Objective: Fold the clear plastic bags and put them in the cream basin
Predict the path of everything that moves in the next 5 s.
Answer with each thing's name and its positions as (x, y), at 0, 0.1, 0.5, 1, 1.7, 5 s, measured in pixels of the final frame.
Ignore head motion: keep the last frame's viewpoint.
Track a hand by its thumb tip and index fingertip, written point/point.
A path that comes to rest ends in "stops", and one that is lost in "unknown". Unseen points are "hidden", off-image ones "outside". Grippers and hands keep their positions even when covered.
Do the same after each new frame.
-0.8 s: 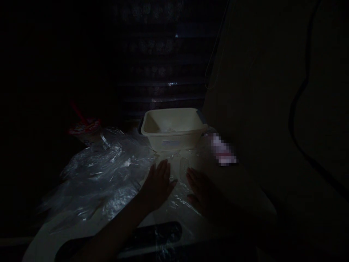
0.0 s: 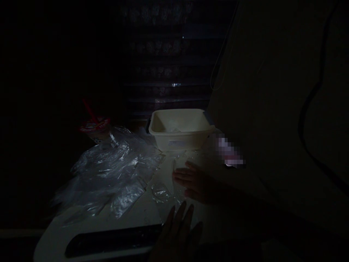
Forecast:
clear plastic bag: (177, 193) (177, 193) (177, 192) (179, 190) (181, 192) (186, 194)
left hand: (193, 242)/(202, 225) (194, 242)/(204, 226) (195, 241)/(206, 224) (180, 220)/(182, 196) (183, 210)/(180, 186) (167, 241)/(173, 235)
right hand: (183, 195)/(172, 180) (182, 199)/(171, 182) (180, 174)/(173, 163) (190, 208)/(177, 188) (195, 190)/(189, 173) (182, 178)/(181, 170)

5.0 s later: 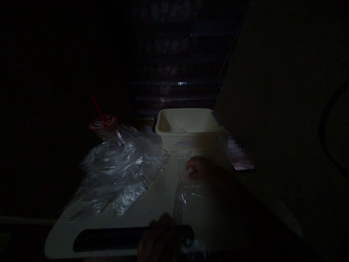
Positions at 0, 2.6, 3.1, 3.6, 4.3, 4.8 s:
clear plastic bag: (192, 196) (194, 201) (194, 197) (197, 197) (198, 196) (199, 195)
left hand: (171, 244)/(178, 237) outside/(179, 254) outside/(199, 260) (208, 256)/(220, 237) (215, 259)/(221, 242) (202, 197)/(211, 181)
right hand: (188, 179)/(186, 171) (179, 170)/(180, 154) (211, 162)/(209, 164) unknown

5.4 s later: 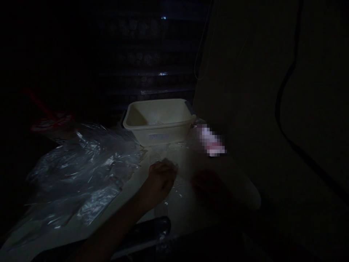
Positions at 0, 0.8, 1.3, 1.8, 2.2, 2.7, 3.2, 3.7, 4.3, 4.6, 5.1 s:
clear plastic bag: (177, 186) (179, 187) (179, 187) (172, 187) (172, 188) (170, 190) (171, 194) (170, 196) (168, 186) (169, 184) (169, 176)
left hand: (174, 178)/(179, 180) (178, 198)/(181, 174) (179, 199)/(181, 174) (143, 185)/(150, 174) (150, 237)/(171, 214) (154, 251)/(169, 226) (150, 229)/(161, 215) (154, 216)/(160, 220) (153, 195)/(152, 220) (154, 192)/(154, 207) (154, 191)/(152, 198)
right hand: (196, 186)/(191, 183) (195, 193)/(185, 178) (206, 207)/(193, 196) (195, 175)/(188, 174) (202, 210)/(188, 199) (197, 211)/(184, 200) (198, 216)/(189, 205) (194, 201)/(187, 192) (185, 185)/(186, 198) (188, 183)/(189, 189) (189, 179)/(186, 170)

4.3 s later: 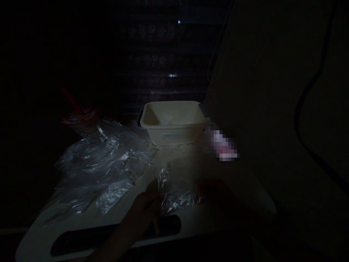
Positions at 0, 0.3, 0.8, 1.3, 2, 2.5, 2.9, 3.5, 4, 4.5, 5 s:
clear plastic bag: (180, 186) (181, 183) (180, 176) (179, 174) (182, 182) (183, 181) (183, 180) (184, 181) (184, 179) (187, 182) (184, 177)
left hand: (166, 192)/(164, 216) (167, 189)/(166, 204) (166, 188)/(163, 195) (165, 192)/(162, 191) (166, 194)/(161, 179) (168, 186)/(170, 178) (173, 191)/(173, 171) (176, 194)/(176, 172) (168, 194)/(170, 175) (169, 203)/(171, 186) (171, 188)/(175, 174)
right hand: (196, 186)/(197, 199) (199, 184)/(200, 191) (201, 180)/(197, 172) (200, 186)/(198, 173) (206, 186)/(203, 171) (206, 178)/(201, 167) (204, 179)/(198, 169) (204, 180)/(198, 174) (207, 177)/(201, 171) (216, 187)/(211, 178) (207, 179)/(198, 170)

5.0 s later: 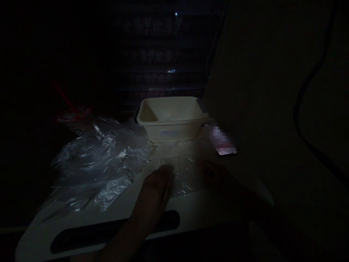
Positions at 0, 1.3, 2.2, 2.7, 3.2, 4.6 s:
left hand: (169, 184)/(174, 171) (178, 185)/(177, 166) (184, 187)/(175, 165) (186, 188)/(176, 165) unknown
right hand: (206, 175)/(197, 166) (208, 170)/(203, 163) (185, 182)/(184, 163) (194, 169)/(191, 158) (188, 178)/(187, 160) (191, 173)/(188, 159)

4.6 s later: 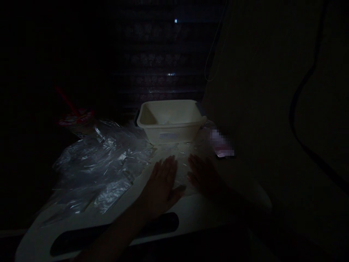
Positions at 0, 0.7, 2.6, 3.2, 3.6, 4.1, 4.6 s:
clear plastic bag: (181, 171) (184, 169) (167, 167) (170, 167) (170, 165) (170, 165) (173, 163)
left hand: (183, 192)/(178, 166) (186, 197)/(194, 187) (163, 162)/(162, 168) (162, 161)/(161, 166) (161, 163)/(161, 165) (156, 164)/(156, 168) (159, 165)/(160, 165)
right hand: (189, 175)/(187, 161) (199, 161)/(192, 154) (184, 156)/(179, 154) (184, 158)/(180, 159) (186, 155)/(181, 155) (189, 158)/(188, 161) (188, 152)/(187, 150)

